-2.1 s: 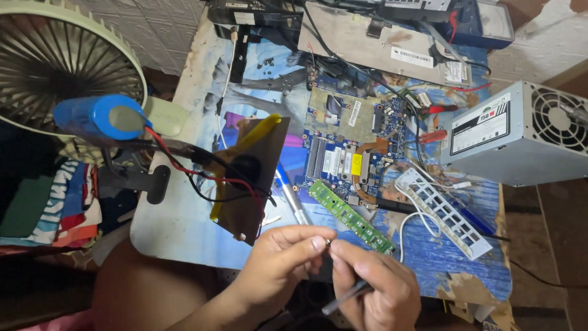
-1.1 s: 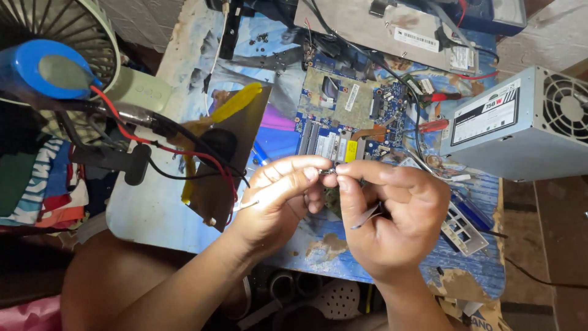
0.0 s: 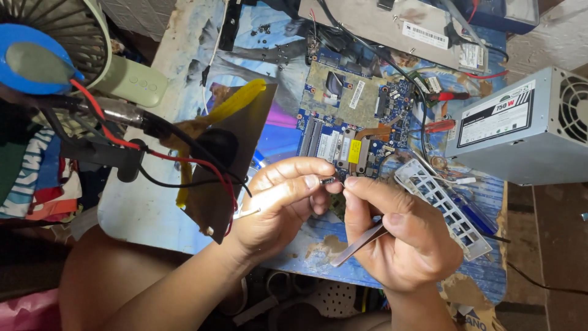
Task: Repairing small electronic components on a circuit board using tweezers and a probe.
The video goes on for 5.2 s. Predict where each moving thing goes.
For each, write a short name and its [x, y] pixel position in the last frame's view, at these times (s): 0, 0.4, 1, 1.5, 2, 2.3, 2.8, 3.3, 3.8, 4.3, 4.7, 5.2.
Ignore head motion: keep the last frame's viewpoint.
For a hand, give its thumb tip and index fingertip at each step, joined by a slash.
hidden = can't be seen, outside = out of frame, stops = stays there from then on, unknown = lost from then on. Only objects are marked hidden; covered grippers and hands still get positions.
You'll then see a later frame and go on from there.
curved metal tweezers: [363, 241] [355, 246] [352, 244] [352, 246] [349, 245] [340, 248] [337, 244] [341, 242] [343, 245] [350, 240] [351, 236] [356, 234]
right hand: [348, 204]/[388, 210] [343, 210]/[383, 219] [344, 211]/[380, 222] [344, 211]/[381, 223] [341, 214]/[378, 226] [339, 212]/[364, 233] [336, 211]/[359, 229] [339, 207]/[365, 226] [340, 209]/[365, 224] [340, 202]/[370, 214] [341, 199]/[372, 212] [335, 203]/[345, 195]

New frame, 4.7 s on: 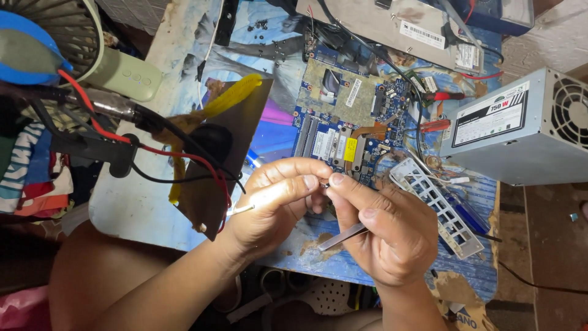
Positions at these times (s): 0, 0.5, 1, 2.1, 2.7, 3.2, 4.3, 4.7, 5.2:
curved metal tweezers: [347, 234] [352, 232] [348, 220] [349, 216] [366, 198] [366, 198] [391, 226] [388, 232] [389, 225]
left hand: [315, 182]/[329, 172] [314, 182]/[327, 169] [317, 184]/[329, 175] [322, 191]/[332, 184] [323, 187]/[335, 183] [318, 181]/[333, 181] [310, 189]/[315, 178] [313, 186]/[321, 178] [314, 191]/[323, 180]
right hand: [337, 197]/[368, 209] [331, 200]/[341, 192] [336, 196]/[338, 188] [342, 191]/[338, 193] [341, 192]/[344, 199] [334, 198]/[336, 192] [357, 220]/[367, 202] [354, 228]/[362, 214] [359, 222]/[366, 207]

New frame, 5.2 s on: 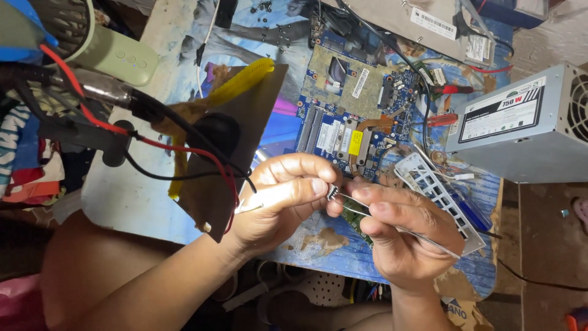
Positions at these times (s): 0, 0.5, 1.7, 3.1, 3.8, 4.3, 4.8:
curved metal tweezers: [401, 228] [400, 227] [402, 226] [406, 232] [407, 237] [407, 239] [410, 241]
left hand: [322, 190]/[331, 179] [323, 188]/[332, 178] [325, 187]/[332, 177] [329, 195]/[328, 183] stops
right hand: [368, 224]/[376, 208] [367, 222]/[376, 209] [371, 214]/[378, 207] [376, 216]/[380, 209] stops

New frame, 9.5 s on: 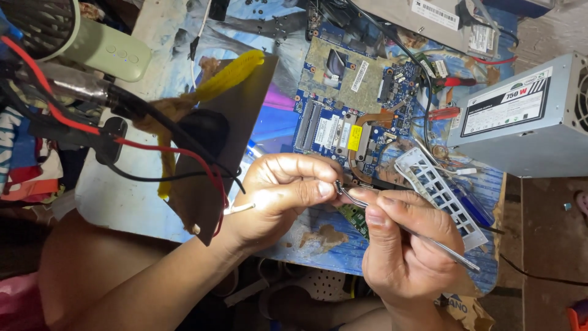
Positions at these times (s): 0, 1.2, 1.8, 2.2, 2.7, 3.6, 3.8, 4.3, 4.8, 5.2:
small metal connector: [339, 187] [337, 188] [336, 187] [335, 188] [338, 188] [351, 187] [347, 195] [347, 203] [347, 207] [346, 199]
curved metal tweezers: [411, 232] [408, 233] [407, 233] [407, 233] [410, 230] [402, 205] [398, 206] [401, 209] [404, 213] [402, 221]
left hand: [330, 192]/[333, 180] [328, 192]/[331, 181] [328, 192]/[331, 181] [327, 193]/[331, 181] [329, 195]/[329, 182] [342, 197]/[350, 174] [343, 201]/[348, 183] [345, 206]/[347, 192] [345, 209]/[348, 195] [345, 225]/[348, 188]
right hand: [377, 211]/[385, 205] [375, 211]/[381, 205] [373, 210]/[381, 205] [373, 210]/[379, 207] [377, 210]/[383, 206] [357, 195]/[382, 184] [355, 200]/[379, 189] [357, 205]/[382, 195] [359, 207]/[386, 205] [360, 207]/[382, 207]

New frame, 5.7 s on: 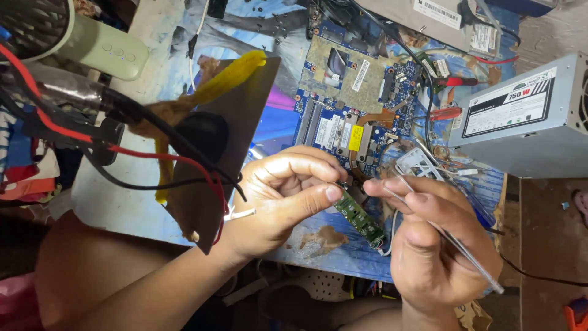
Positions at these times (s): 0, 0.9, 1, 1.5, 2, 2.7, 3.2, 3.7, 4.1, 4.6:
small metal connector: [341, 185] [337, 180] [336, 179] [337, 182] [336, 180] [350, 184] [345, 178] [349, 179] [350, 182] [330, 174]
curved metal tweezers: [445, 234] [414, 227] [419, 226] [412, 226] [414, 225] [418, 201] [433, 206] [429, 214] [424, 213] [424, 223]
left hand: [337, 195]/[335, 180] [329, 187]/[333, 175] [328, 186]/[331, 174] [330, 189]/[332, 176] [328, 187]/[330, 172] [344, 191]/[345, 179] [339, 182]/[344, 179] [341, 182]/[343, 176] [344, 185]/[345, 179] [326, 182]/[333, 158]
right hand: [418, 223]/[413, 196] [396, 224]/[390, 199] [397, 220]/[391, 199] [389, 212]/[380, 197] [397, 212]/[385, 199] [411, 196]/[396, 186] [416, 205]/[409, 188] [409, 200]/[396, 189] [404, 197]/[390, 187] [407, 212]/[401, 198]

